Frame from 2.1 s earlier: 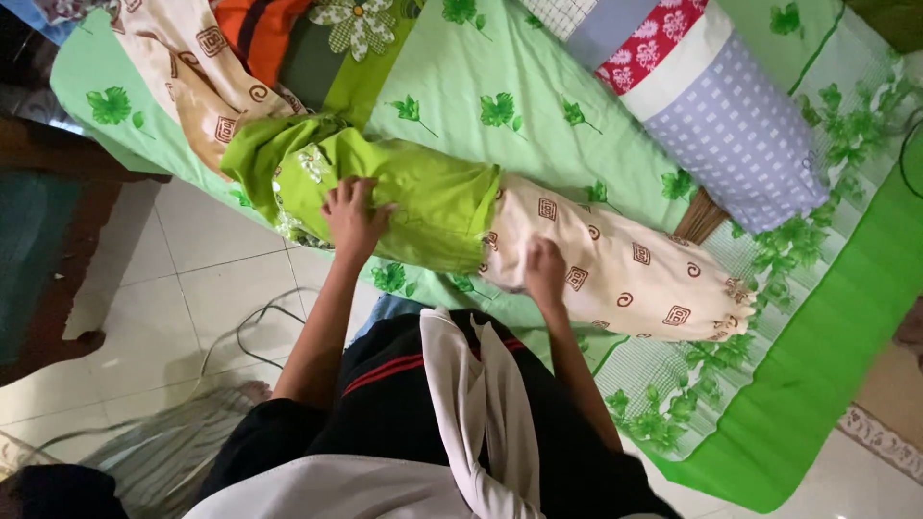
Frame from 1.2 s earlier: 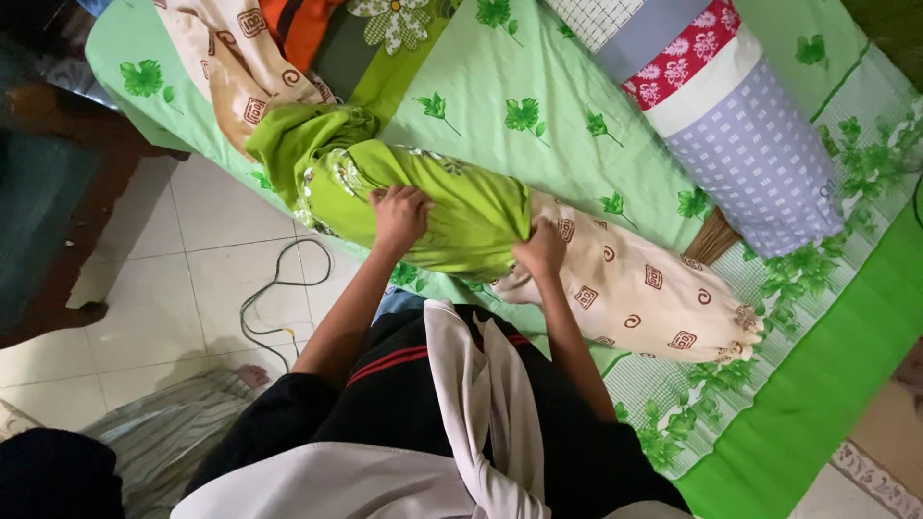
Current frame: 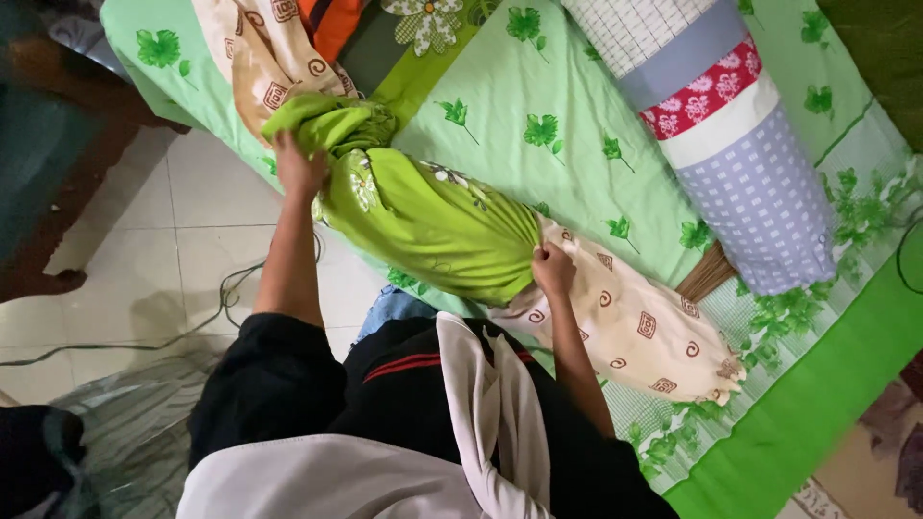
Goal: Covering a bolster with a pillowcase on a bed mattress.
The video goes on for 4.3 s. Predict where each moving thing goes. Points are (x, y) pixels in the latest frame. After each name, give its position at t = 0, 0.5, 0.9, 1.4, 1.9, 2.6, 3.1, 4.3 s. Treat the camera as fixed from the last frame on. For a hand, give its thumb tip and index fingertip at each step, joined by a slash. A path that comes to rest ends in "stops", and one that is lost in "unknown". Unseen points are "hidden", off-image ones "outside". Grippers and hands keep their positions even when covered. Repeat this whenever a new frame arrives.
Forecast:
lime green floral pillowcase: (411, 213) (414, 215) (370, 189) (384, 210) (391, 212) (389, 206) (408, 213) (407, 210)
left hand: (326, 148)/(288, 122) (363, 146)/(346, 133) (194, 113)/(218, 105) (320, 153)/(314, 163) (303, 189)/(285, 182) (463, 186)/(463, 187) (526, 246)/(527, 242) (374, 234)/(369, 236)
right hand: (537, 245)/(542, 253) (541, 250)/(545, 260) (540, 252)/(544, 259) (538, 251)/(542, 257) (531, 237)/(541, 243) (533, 242)/(540, 248) (531, 249)/(534, 250) (469, 252)/(477, 255)

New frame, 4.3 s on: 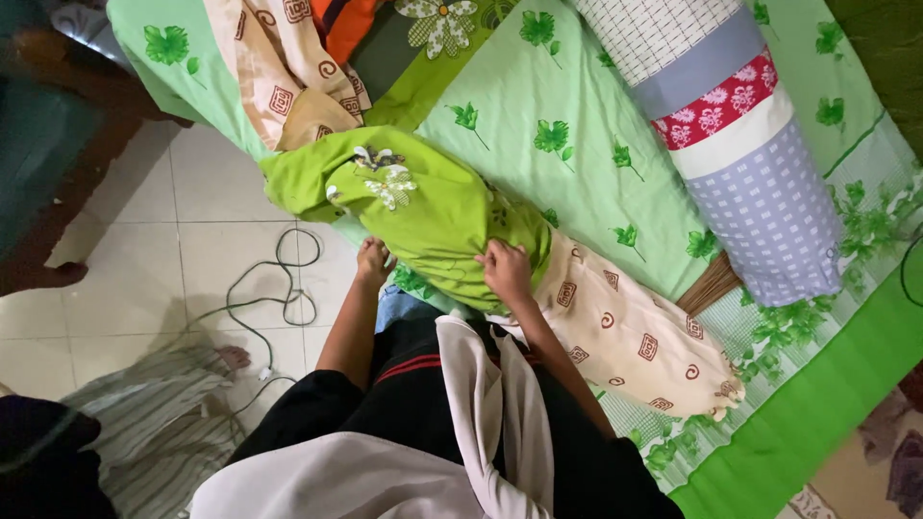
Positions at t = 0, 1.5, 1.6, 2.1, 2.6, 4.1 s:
lime green floral pillowcase: (418, 209) (422, 192) (405, 188) (406, 196) (411, 201) (411, 212)
left hand: (383, 232)/(378, 233) (347, 195)/(338, 187) (347, 196)/(327, 185) (454, 196)/(452, 185) (511, 230)/(510, 222) (496, 238)/(497, 235)
right hand: (480, 253)/(488, 257) (560, 260)/(562, 283) (534, 267)/(535, 286) (509, 233)/(515, 243) (529, 233)/(526, 240) (537, 224)/(541, 236)

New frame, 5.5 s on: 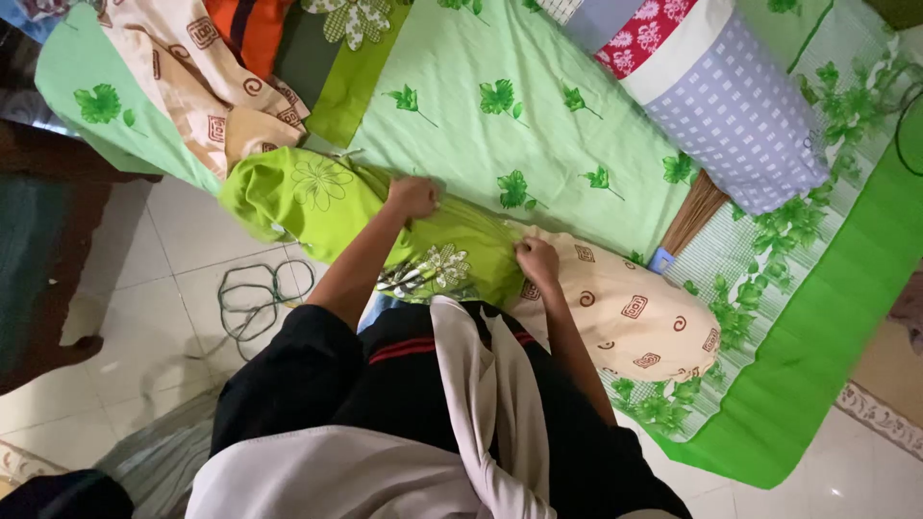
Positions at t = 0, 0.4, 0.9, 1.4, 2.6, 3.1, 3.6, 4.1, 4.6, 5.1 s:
lime green floral pillowcase: (372, 223) (368, 221) (366, 223) (383, 216) (368, 216) (386, 219) (380, 223) (366, 210) (370, 217) (391, 203)
left hand: (434, 203)/(432, 195) (455, 198)/(453, 192) (446, 193)/(440, 188) (512, 227)/(512, 218) (486, 234)/(478, 222) (354, 151)/(345, 148) (367, 154)/(363, 139) (450, 194)/(441, 186) (486, 237)/(482, 226) (407, 178)/(399, 160)
right hand: (515, 242)/(521, 250) (516, 242)/(521, 247) (514, 245)/(518, 245) (520, 243)/(518, 242) (469, 239)/(476, 225) (493, 243)/(500, 243) (477, 253)/(479, 248) (472, 259)/(477, 254) (472, 259)/(468, 251) (510, 233)/(520, 228)

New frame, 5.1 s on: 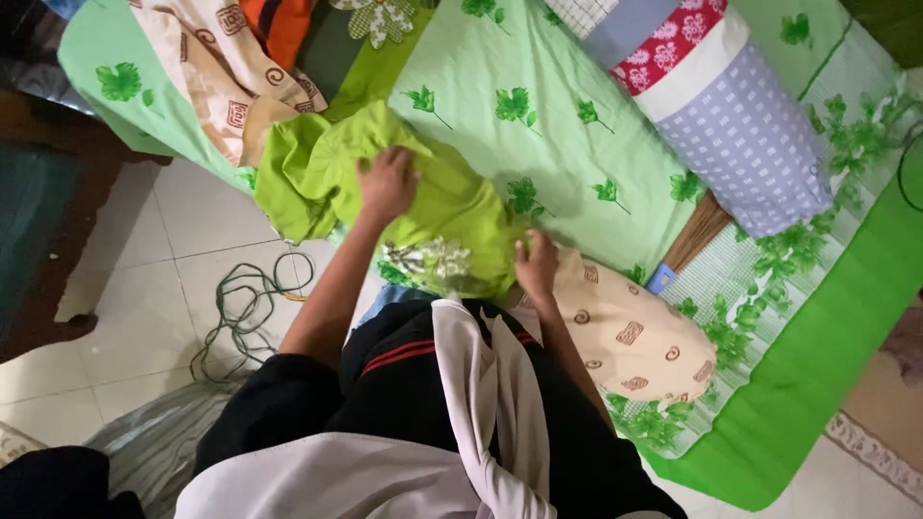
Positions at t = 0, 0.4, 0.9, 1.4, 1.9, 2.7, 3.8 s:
lime green floral pillowcase: (404, 202) (408, 177) (414, 152) (422, 146) (426, 154) (431, 140) (417, 162)
cream bolster with brown patterns: (598, 317) (601, 317) (596, 295) (604, 289) (607, 294) (601, 257) (604, 266)
left hand: (422, 178)/(416, 159) (431, 202)/(413, 177) (456, 223)/(451, 180) (461, 247)/(460, 225) (488, 285)/(482, 259) (485, 229)/(481, 229) (544, 236)/(542, 218)
right hand: (519, 240)/(529, 236) (545, 225)/(548, 234) (502, 241)/(514, 261) (519, 239)/(517, 254) (529, 272)/(525, 275) (588, 265)/(573, 276) (514, 234)/(527, 208)

